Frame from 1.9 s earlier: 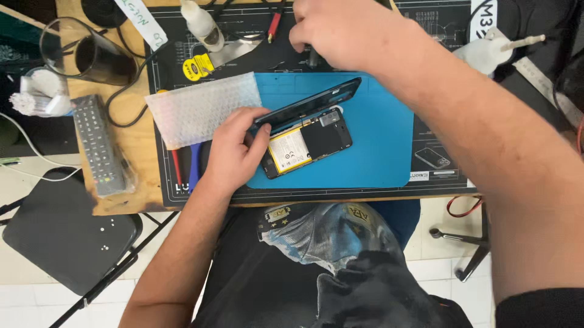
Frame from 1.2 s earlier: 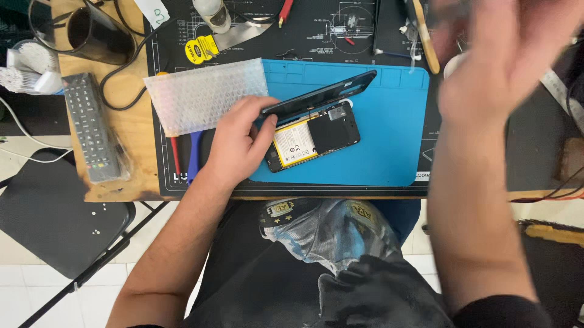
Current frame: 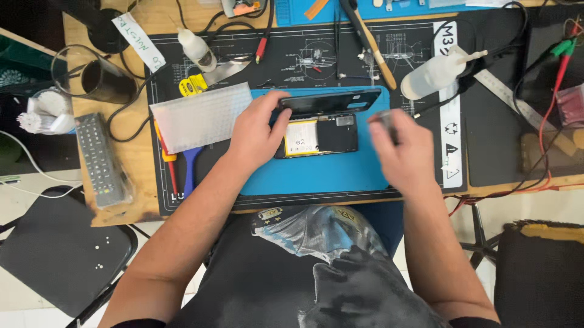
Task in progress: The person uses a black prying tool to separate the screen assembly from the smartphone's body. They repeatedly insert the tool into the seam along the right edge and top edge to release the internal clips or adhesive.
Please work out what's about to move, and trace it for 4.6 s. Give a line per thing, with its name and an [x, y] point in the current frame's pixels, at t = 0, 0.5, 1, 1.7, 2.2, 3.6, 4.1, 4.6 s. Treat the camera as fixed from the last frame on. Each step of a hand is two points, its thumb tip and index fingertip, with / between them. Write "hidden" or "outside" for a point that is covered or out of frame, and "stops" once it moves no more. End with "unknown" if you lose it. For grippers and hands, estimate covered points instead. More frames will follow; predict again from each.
black precision screwdriver tool: [388, 125] [368, 121] [362, 119] [350, 127] hidden hidden hidden [355, 131]
right hand: [371, 129]/[370, 122] [354, 126]/[381, 94] [349, 125]/[365, 107] [334, 139]/[361, 125] [336, 138]/[354, 128] [352, 142]/[329, 108] [340, 135]/[334, 100] [362, 139]/[349, 120]

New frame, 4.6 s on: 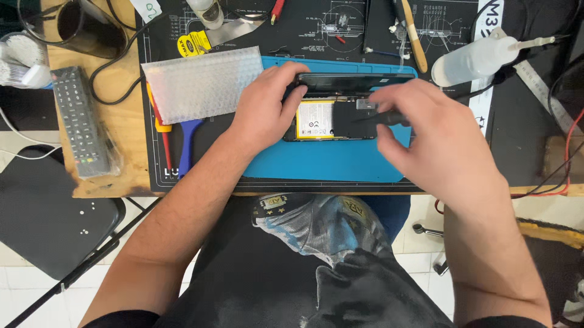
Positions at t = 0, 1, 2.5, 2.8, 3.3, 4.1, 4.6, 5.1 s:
black precision screwdriver tool: [381, 118] [389, 129] hidden hidden hidden hidden [401, 107] [394, 89]
right hand: [388, 127]/[377, 104] [393, 138]/[389, 109] [362, 139]/[365, 113] [358, 144]/[367, 115] [386, 155]/[354, 129] [365, 146]/[361, 119] [399, 114]/[392, 96] [397, 95]/[393, 81]

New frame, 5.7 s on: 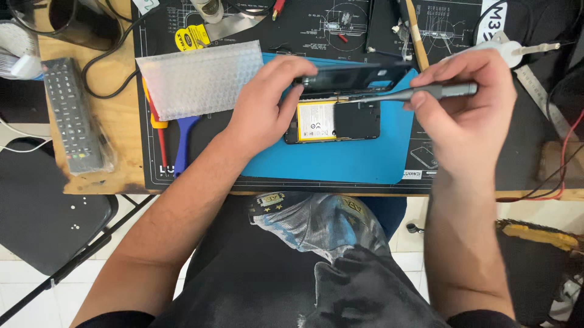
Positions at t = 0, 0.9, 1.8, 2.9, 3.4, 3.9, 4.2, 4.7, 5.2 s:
black precision screwdriver tool: [412, 94] [435, 128] [423, 106] hidden [417, 125] [452, 122] [422, 135] [426, 125] [401, 114]
right hand: [416, 89]/[443, 77] [440, 135]/[453, 139] [417, 96]/[422, 82] [409, 84]/[406, 79] [416, 125]/[426, 118] [464, 138]/[462, 129] [428, 147]/[434, 135] [415, 122]/[444, 109] [390, 115]/[399, 107]

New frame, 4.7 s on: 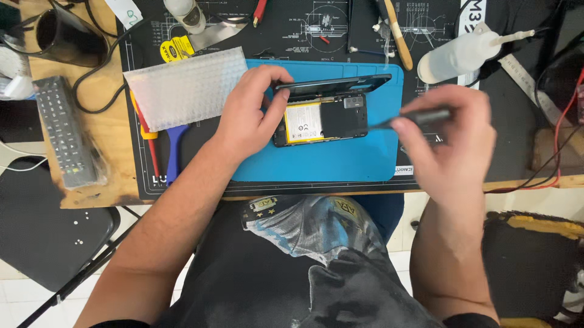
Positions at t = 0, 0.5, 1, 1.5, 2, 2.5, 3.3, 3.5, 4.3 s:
black precision screwdriver tool: [409, 119] [384, 111] [383, 110] [402, 109] [443, 111] [411, 123] hidden hidden [402, 122]
right hand: [397, 117]/[425, 103] [374, 112]/[381, 103] [373, 112]/[381, 103] [398, 105]/[413, 98] [449, 107]/[465, 117] [410, 130]/[414, 113] [398, 83]/[399, 82] [398, 81]/[397, 78] [407, 128]/[416, 114]

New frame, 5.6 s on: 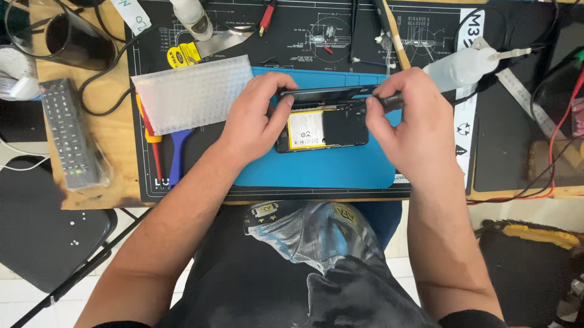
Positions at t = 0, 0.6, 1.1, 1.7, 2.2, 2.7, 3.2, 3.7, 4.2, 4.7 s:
black precision screwdriver tool: [385, 102] [373, 101] [361, 97] [363, 96] [364, 95] [374, 96] [383, 98] [413, 142] [412, 129] hidden
right hand: [374, 101]/[386, 96] [368, 104]/[371, 96] [366, 98]/[366, 89] [341, 102]/[356, 83] [351, 102]/[360, 81] [368, 113]/[345, 79] [387, 107]/[381, 94] [412, 150]/[425, 145] [409, 136]/[417, 106] [399, 113]/[398, 95]

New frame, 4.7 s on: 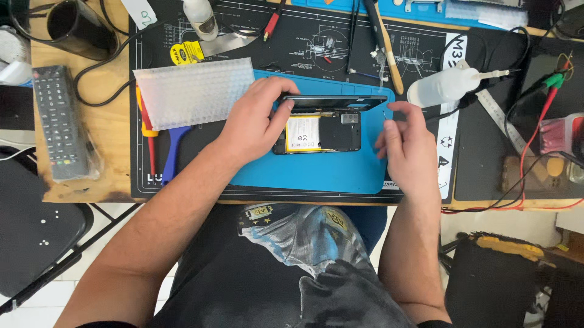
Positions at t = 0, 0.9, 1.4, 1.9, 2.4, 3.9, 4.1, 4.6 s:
black precision screwdriver tool: hidden hidden [399, 172] [394, 163] [407, 150] [383, 147] [372, 152] [370, 147]
right hand: [390, 122]/[390, 106] [390, 104]/[389, 100] [418, 109]/[413, 106] [387, 162]/[391, 142] [409, 152]/[425, 143] [389, 150]/[397, 149] [387, 161]/[386, 158] [358, 145]/[380, 142]

